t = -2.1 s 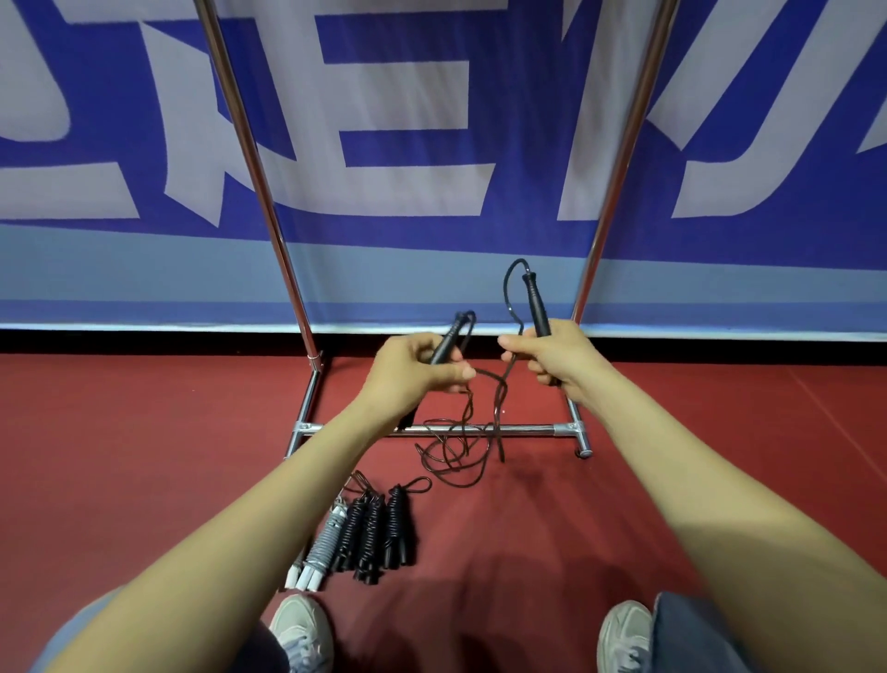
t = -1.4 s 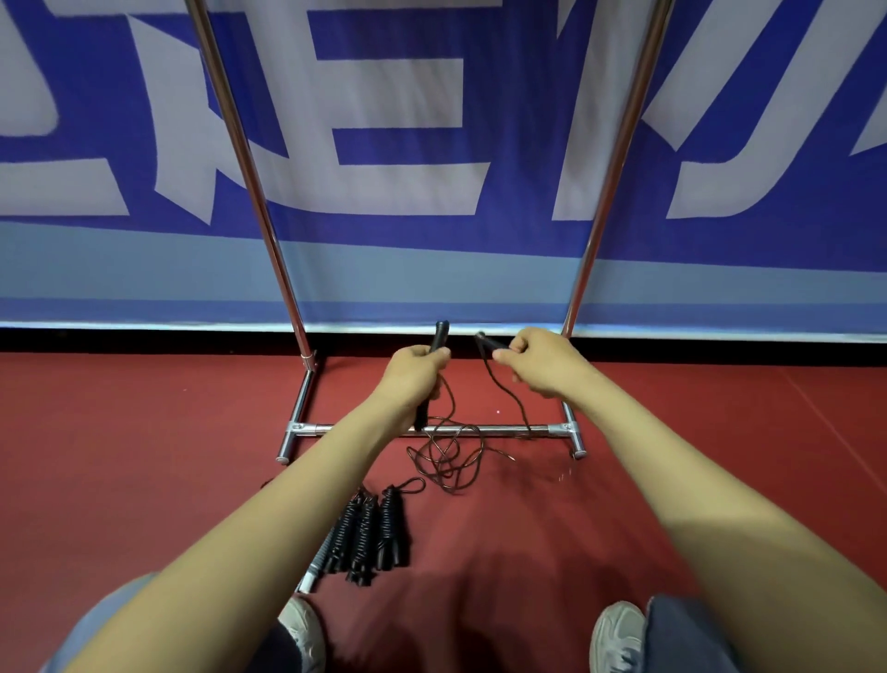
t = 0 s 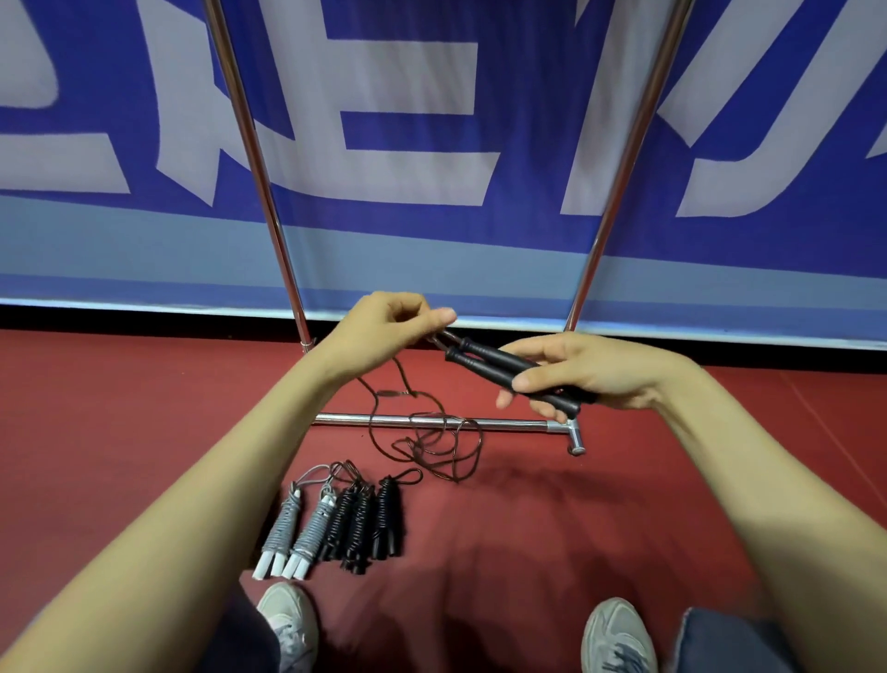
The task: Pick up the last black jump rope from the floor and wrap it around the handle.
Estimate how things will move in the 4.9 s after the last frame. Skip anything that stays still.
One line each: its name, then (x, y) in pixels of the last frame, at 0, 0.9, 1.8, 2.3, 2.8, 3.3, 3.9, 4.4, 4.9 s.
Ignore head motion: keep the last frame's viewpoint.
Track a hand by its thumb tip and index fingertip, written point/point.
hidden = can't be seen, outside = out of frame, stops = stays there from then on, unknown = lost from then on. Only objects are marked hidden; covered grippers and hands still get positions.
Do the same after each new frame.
black jump rope: (502, 370) (514, 349) (508, 284) (503, 282) (481, 328) (492, 342) (477, 309) (478, 314) (467, 314)
left hand: (455, 310)/(423, 341) (427, 295)/(436, 296) (480, 330)/(488, 302) (478, 299)/(479, 304) (427, 297)/(444, 295) (431, 299)/(438, 303) (462, 287)/(477, 293) (468, 282)/(485, 292) (463, 283)/(465, 289)
right hand: (512, 390)/(486, 373) (520, 367)/(489, 333) (504, 272)/(498, 248) (485, 300)/(499, 251) (479, 355)/(469, 287) (489, 369)/(466, 331) (461, 345)/(475, 314) (456, 355)/(456, 321) (443, 352)/(440, 323)

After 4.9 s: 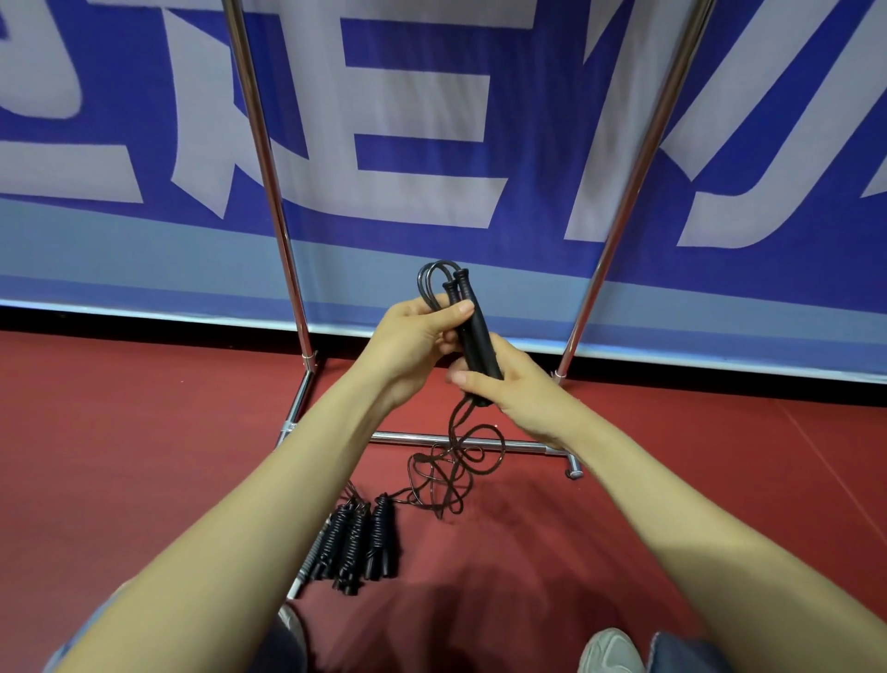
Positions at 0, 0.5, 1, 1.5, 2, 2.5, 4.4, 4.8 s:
black jump rope: (474, 337) (467, 328) (471, 321) (541, 271) (471, 423) (513, 372) (495, 419) (508, 327)
left hand: (472, 307)/(474, 313) (461, 299)/(465, 300) (470, 287)/(467, 285) (481, 348)/(471, 366) (452, 403)/(453, 396) (512, 378)/(504, 383) (504, 395)/(487, 391) (495, 351)/(501, 343)
right hand: (449, 374)/(447, 345) (451, 360)/(464, 352) (465, 355)/(453, 354) (536, 302)/(523, 307) (489, 444)/(494, 451) (523, 383)/(523, 359) (504, 432)/(512, 432) (518, 349)/(511, 338)

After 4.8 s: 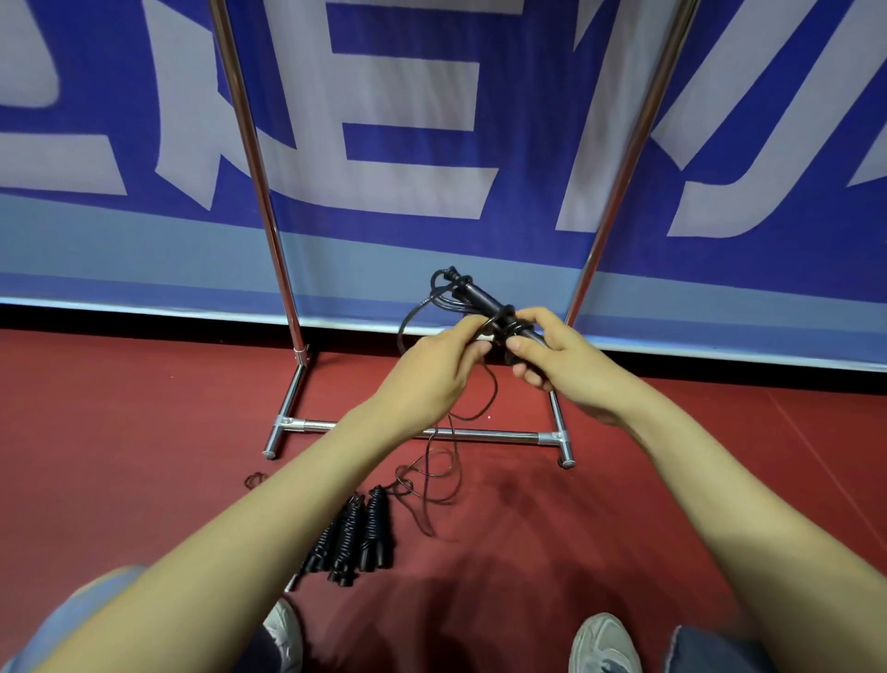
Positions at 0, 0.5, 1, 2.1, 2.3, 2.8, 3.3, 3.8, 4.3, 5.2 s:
black jump rope: (499, 316) (514, 393) (507, 305) (504, 311) (502, 315) (518, 287) (476, 417) (520, 291) (511, 303) (487, 411)
left hand: (486, 341)/(492, 333) (484, 388)/(482, 395) (493, 344)/(488, 349) (493, 350)/(510, 329) (492, 352)/(507, 325) (481, 354)/(488, 373) (488, 399)/(480, 391) (492, 343)/(506, 361) (497, 344)/(514, 356) (484, 400)/(487, 391)
right hand: (508, 339)/(501, 328) (539, 398)/(534, 395) (512, 324)/(518, 309) (514, 304)/(502, 325) (511, 306)/(490, 335) (535, 287)/(537, 308) (482, 425)/(499, 414) (522, 314)/(525, 291) (519, 313)/(517, 314) (480, 429)/(487, 410)

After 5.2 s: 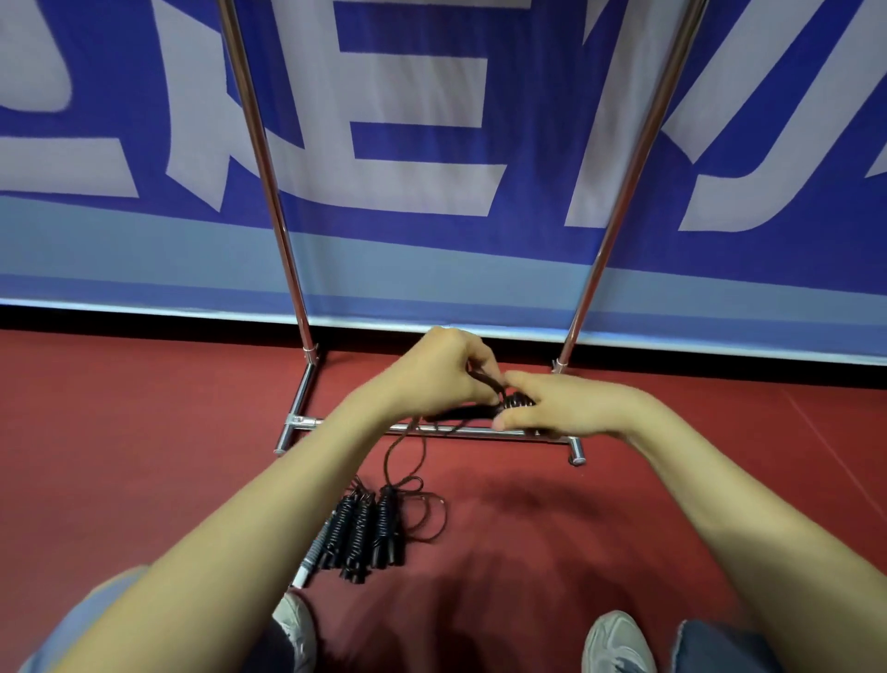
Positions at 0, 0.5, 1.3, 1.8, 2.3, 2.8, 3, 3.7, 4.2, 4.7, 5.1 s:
black jump rope: (499, 409) (552, 280) (539, 302) (520, 359) (535, 292) (510, 325) (514, 316) (516, 391) (524, 355) (549, 285) (528, 314)
left hand: (496, 397)/(500, 388) (499, 323)/(513, 345) (478, 360)/(482, 366) (503, 347)/(491, 357) (510, 332)/(531, 352) (498, 349)/(491, 380) (508, 346)/(482, 389) (465, 374)/(477, 372) (510, 357)/(509, 347) (497, 327)/(518, 336) (500, 340)/(495, 363)
right hand: (492, 427)/(499, 408) (542, 303)/(559, 284) (551, 275)/(521, 314) (500, 376)/(500, 350) (529, 315)/(537, 279) (503, 348)/(504, 320) (518, 293)/(518, 321) (515, 363)/(495, 405) (500, 365)/(504, 352) (537, 302)/(549, 267) (516, 327)/(516, 302)

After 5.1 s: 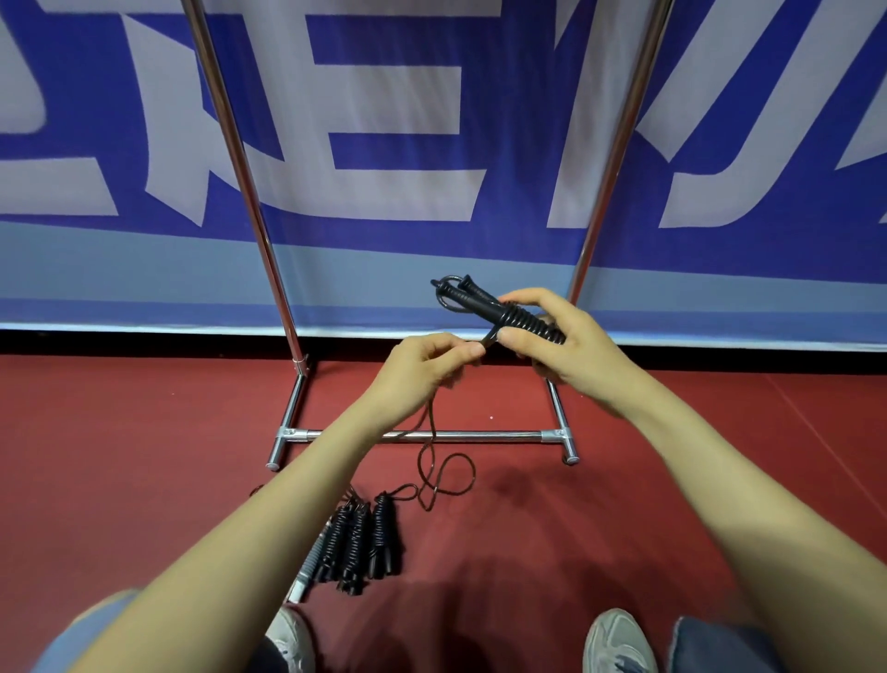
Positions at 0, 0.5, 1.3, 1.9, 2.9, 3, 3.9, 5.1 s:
black jump rope: (509, 318) (480, 417) (499, 338) (512, 298) (492, 372) (498, 353) (527, 312) (531, 307)
left hand: (482, 345)/(479, 368) (467, 400)/(460, 398) (482, 350)/(486, 332) (478, 339)/(485, 365) (475, 346)/(473, 352) (473, 334)/(485, 335) (481, 356)/(491, 371) (485, 350)/(500, 335)
right hand: (496, 332)/(496, 307) (467, 442)/(463, 400) (483, 354)/(480, 303) (505, 316)/(499, 285) (469, 392)/(482, 343) (479, 368)/(483, 318) (513, 322)/(518, 283) (512, 320)/(522, 286)

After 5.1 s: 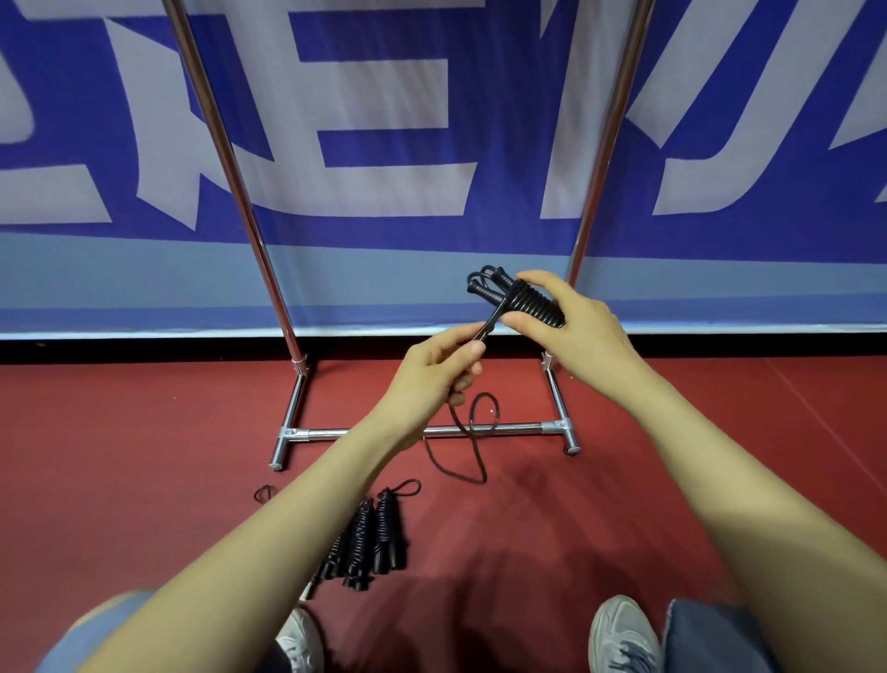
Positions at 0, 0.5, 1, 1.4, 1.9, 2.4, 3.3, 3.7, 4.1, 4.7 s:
black jump rope: (523, 298) (495, 367) (496, 367) (507, 337) (497, 315) (491, 308) (485, 339) (468, 335) (479, 359) (477, 365)
left hand: (478, 343)/(493, 328) (467, 383)/(473, 396) (475, 338)/(477, 344) (480, 333)/(490, 308) (468, 321)/(479, 312) (464, 303)/(481, 304) (463, 304)/(467, 313) (452, 294)/(461, 305) (474, 315)/(482, 330) (477, 320)/(482, 338)
right hand: (503, 312)/(513, 278) (498, 378)/(476, 351) (480, 390)/(473, 339) (489, 351)/(482, 293) (479, 335)/(490, 279) (480, 318)/(478, 270) (477, 305)/(449, 338) (474, 414)/(457, 278) (477, 440)/(458, 288) (472, 453)/(453, 286)

